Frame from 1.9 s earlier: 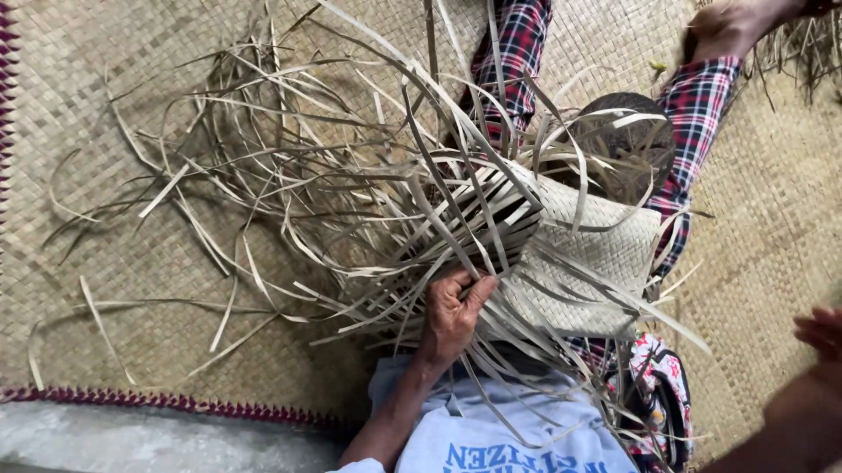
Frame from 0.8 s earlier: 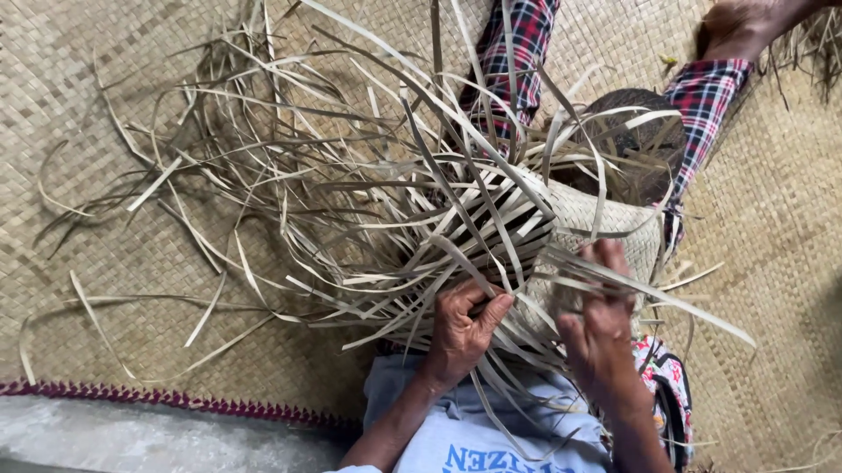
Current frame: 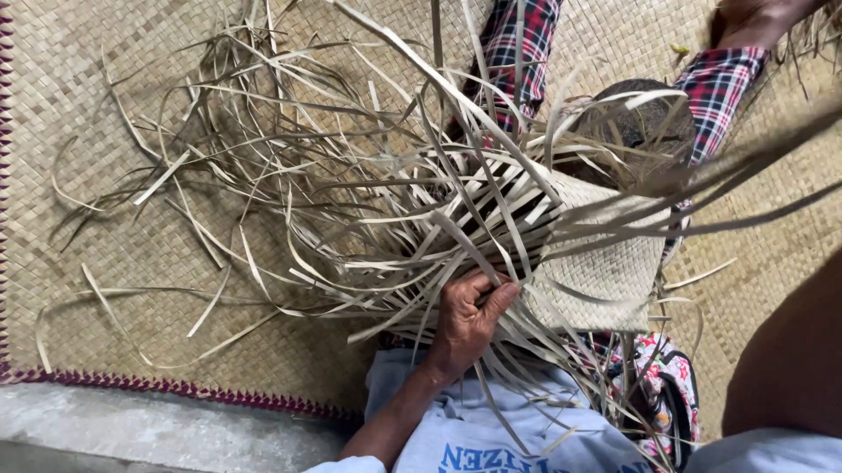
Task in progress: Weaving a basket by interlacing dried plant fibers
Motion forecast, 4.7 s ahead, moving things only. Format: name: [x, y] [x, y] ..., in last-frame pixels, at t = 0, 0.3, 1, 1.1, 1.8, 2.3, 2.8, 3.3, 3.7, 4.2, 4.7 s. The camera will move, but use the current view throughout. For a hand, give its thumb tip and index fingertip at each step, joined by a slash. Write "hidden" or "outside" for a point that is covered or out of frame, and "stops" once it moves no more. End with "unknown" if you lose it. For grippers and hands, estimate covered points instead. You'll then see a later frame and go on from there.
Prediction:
partly woven palm-leaf basket: [568, 250] [571, 245] [603, 248] [607, 249] [627, 250] [624, 253] [609, 251] [615, 250] [624, 255] [608, 249] [601, 229]
left hand: [512, 290]/[516, 299] [509, 280]/[516, 292] [526, 298]/[521, 297] [528, 302]/[523, 301] [528, 301]/[532, 294] [524, 292]/[532, 295] [529, 278]/[531, 291] [538, 279]/[538, 292] [542, 283]/[539, 296] [505, 278]/[511, 281] [494, 258]/[492, 255]

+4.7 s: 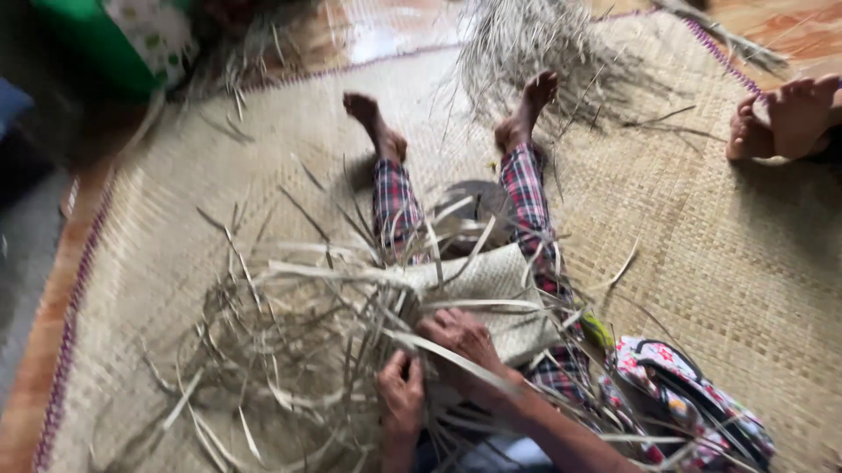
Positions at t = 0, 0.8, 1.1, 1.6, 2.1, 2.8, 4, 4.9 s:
partly woven palm-leaf basket: [467, 305] [491, 310] [484, 294] [482, 287] [470, 323] [459, 328] stops
left hand: [417, 363]/[418, 362] [439, 361]/[432, 360] [432, 345]/[434, 339] [426, 321]/[422, 320] [422, 367]/[419, 368] [428, 387]/[420, 367] [421, 381]/[426, 382] [433, 385]/[429, 381]
right hand: [423, 347]/[424, 334] [422, 359]/[442, 337] [424, 333]/[440, 323] [424, 305]/[434, 298] [433, 340]/[428, 339] [412, 366]/[403, 353] [469, 380]/[443, 365] [412, 374]/[417, 382]

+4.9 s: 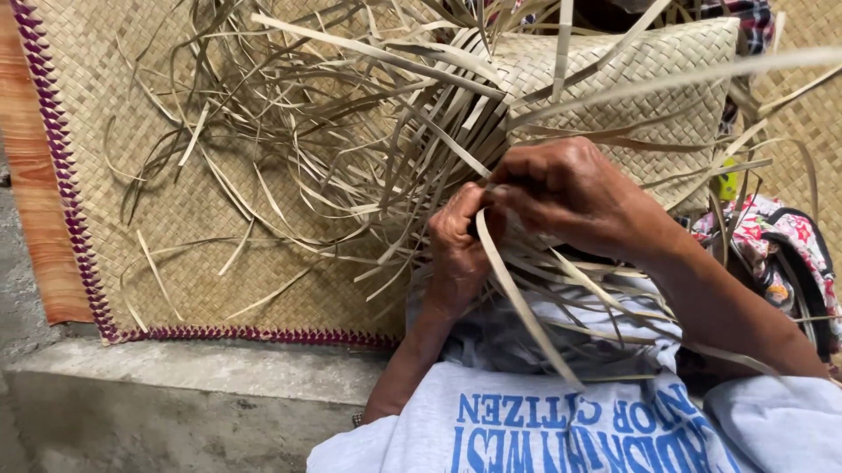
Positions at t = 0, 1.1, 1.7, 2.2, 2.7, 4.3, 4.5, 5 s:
partly woven palm-leaf basket: [585, 125] [579, 134] [582, 136] [578, 134] [574, 131] [569, 141] stops
left hand: [510, 212]/[503, 204] [509, 205]/[507, 213] [507, 199]/[506, 197] [499, 198]/[505, 201] [500, 194]/[510, 206] [507, 182]/[504, 202] [505, 185]/[500, 203] [407, 114]/[412, 119]
right hand: [495, 207]/[496, 214] [480, 185]/[495, 178] [546, 227]/[513, 173] [542, 220]/[545, 196] [515, 182]/[518, 188] [737, 470]/[680, 454] [494, 312]/[513, 224] [511, 263]/[517, 191]

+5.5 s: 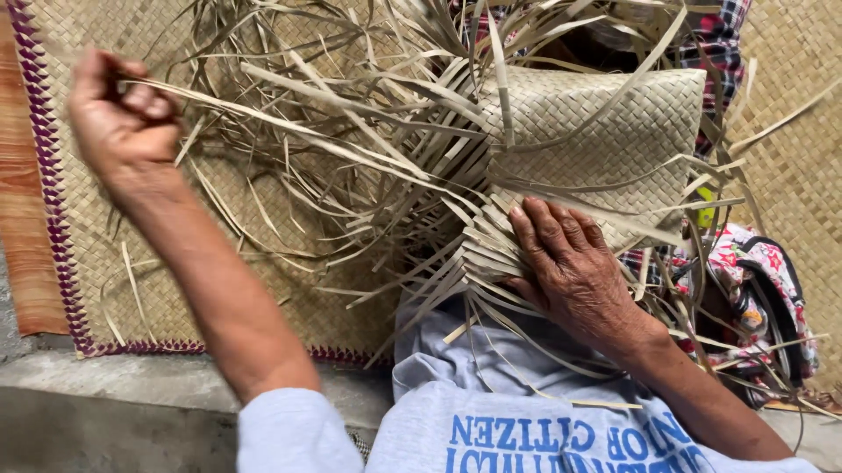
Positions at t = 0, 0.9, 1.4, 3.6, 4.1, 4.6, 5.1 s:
left hand: [79, 50]/[96, 63] [479, 207]/[480, 207] [501, 199]/[482, 214] [482, 191]/[473, 234] [486, 215]/[470, 211] [454, 212]/[454, 222] [477, 330]/[466, 310]
right hand: [504, 277]/[515, 209] [520, 284]/[522, 216] [533, 282]/[521, 226] unknown

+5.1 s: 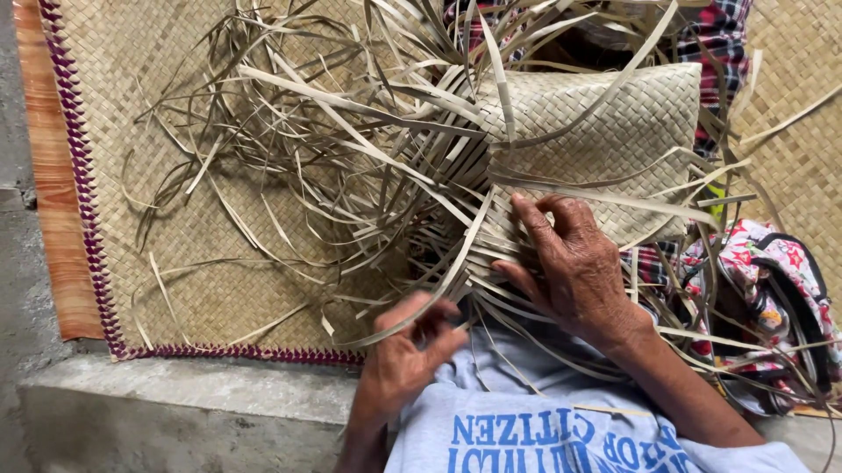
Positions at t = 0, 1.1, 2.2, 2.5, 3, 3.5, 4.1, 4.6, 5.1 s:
left hand: [468, 343]/[460, 321] [476, 227]/[476, 229] [494, 246]/[495, 241] [489, 236]/[489, 241] [492, 237]/[484, 246] [485, 240]/[485, 227] [474, 252]/[478, 249] [472, 252]/[477, 257] [469, 239]/[474, 255]
right hand: [495, 262]/[516, 196] [501, 263]/[520, 200] [504, 275]/[541, 266] [502, 265]/[538, 264] [507, 263]/[532, 263] [545, 266]/[545, 248] [523, 268]/[534, 258] [529, 269]/[546, 263] outside

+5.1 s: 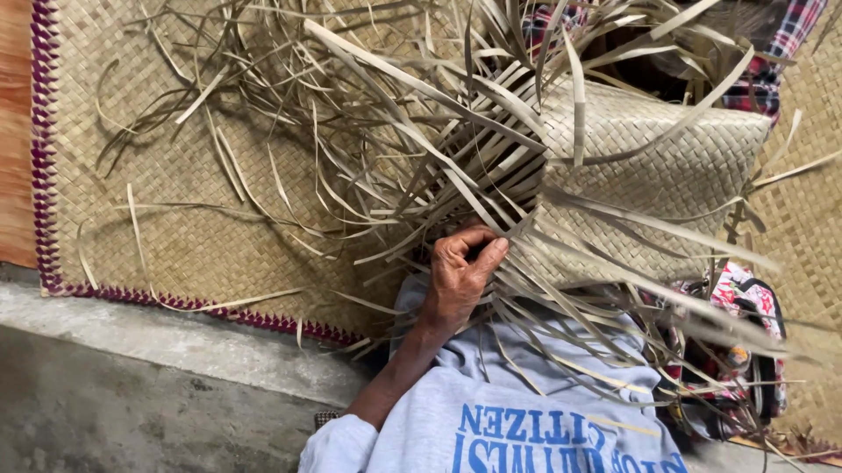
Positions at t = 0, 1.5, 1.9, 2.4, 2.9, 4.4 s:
partly woven palm-leaf basket: [616, 187] [580, 191] [587, 196] [596, 193] [584, 194] [555, 205]
left hand: [508, 243]/[508, 259] [498, 259]/[504, 262] [502, 248]/[506, 265] [498, 241]/[505, 262] [493, 246]/[500, 262] [493, 263]/[489, 255]
right hand: [788, 364]/[791, 356] [530, 319]/[515, 308] [544, 327]/[529, 314] outside [520, 274]/[531, 261] [484, 239]/[478, 222]

